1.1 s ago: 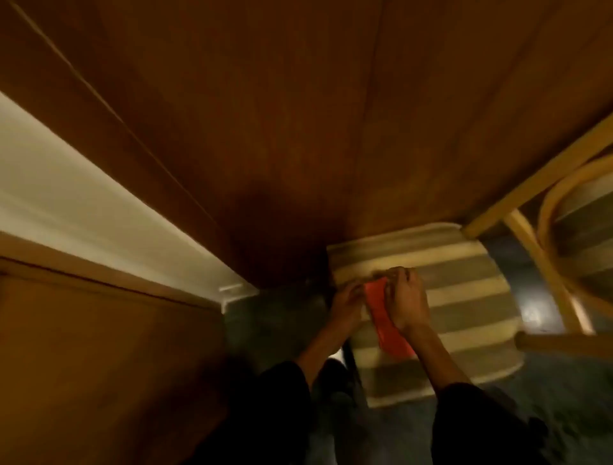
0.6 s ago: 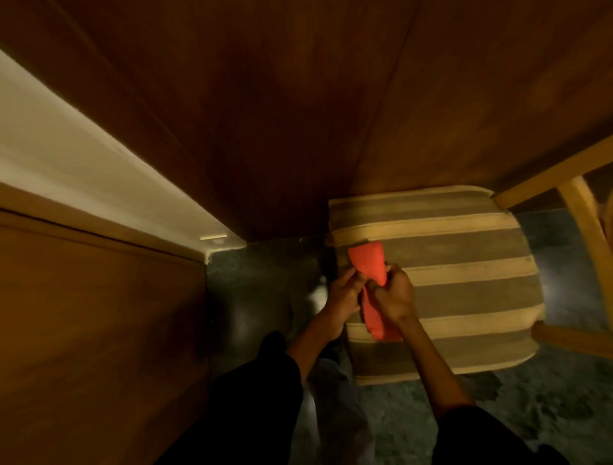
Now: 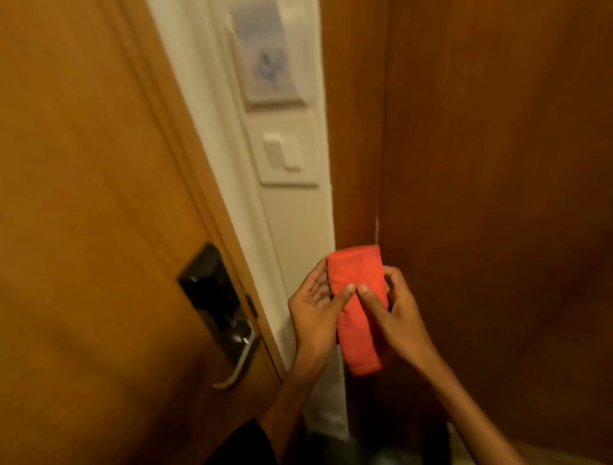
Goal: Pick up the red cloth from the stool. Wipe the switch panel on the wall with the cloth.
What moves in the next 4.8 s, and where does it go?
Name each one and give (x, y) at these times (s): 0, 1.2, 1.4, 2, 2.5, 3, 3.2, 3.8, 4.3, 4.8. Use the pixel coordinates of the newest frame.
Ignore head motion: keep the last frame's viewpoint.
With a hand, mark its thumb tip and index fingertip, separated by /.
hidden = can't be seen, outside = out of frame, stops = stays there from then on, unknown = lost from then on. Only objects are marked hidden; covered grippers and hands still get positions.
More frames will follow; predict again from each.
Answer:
red cloth: (358, 309) (249, 87) (256, 111) (267, 102) (274, 97) (256, 77) (241, 95) (280, 112) (271, 90) (274, 95)
left hand: (355, 289)/(329, 258) outside outside outside outside outside outside outside outside outside
right hand: (360, 290)/(367, 274) (236, 103)/(270, 36) (255, 126)/(270, 57) (270, 115)/(275, 43) (273, 102)/(290, 27) (262, 91)/(267, 15) (269, 116)/(244, 66) (301, 143)/(283, 68) (293, 115)/(275, 42) (279, 115)/(284, 50)

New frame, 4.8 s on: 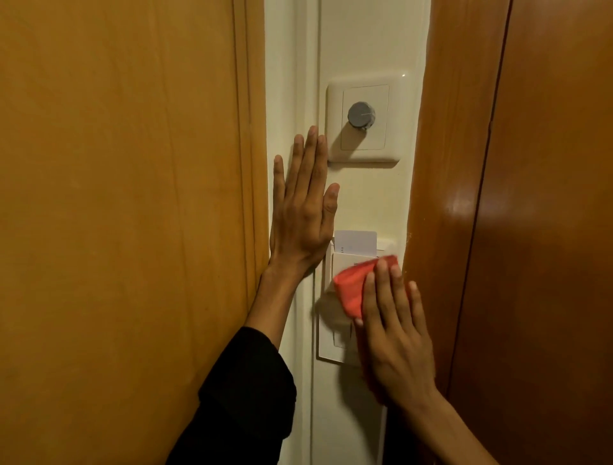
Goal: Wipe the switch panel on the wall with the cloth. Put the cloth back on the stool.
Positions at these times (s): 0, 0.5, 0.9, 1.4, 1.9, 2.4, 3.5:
red cloth: (357, 295) (340, 293) (343, 298) (345, 281) (386, 297) (421, 428) outside
left hand: (330, 179)/(318, 137) (330, 179)/(316, 137) (329, 179)/(316, 136) (326, 179)/(315, 136) (327, 180)/(317, 137) (345, 300)/(321, 261) outside
right hand: (356, 310)/(375, 266) (364, 311)/(351, 269) (369, 315)/(356, 276) (363, 297)/(358, 253) (383, 331)/(360, 282) (419, 383)/(414, 335) outside

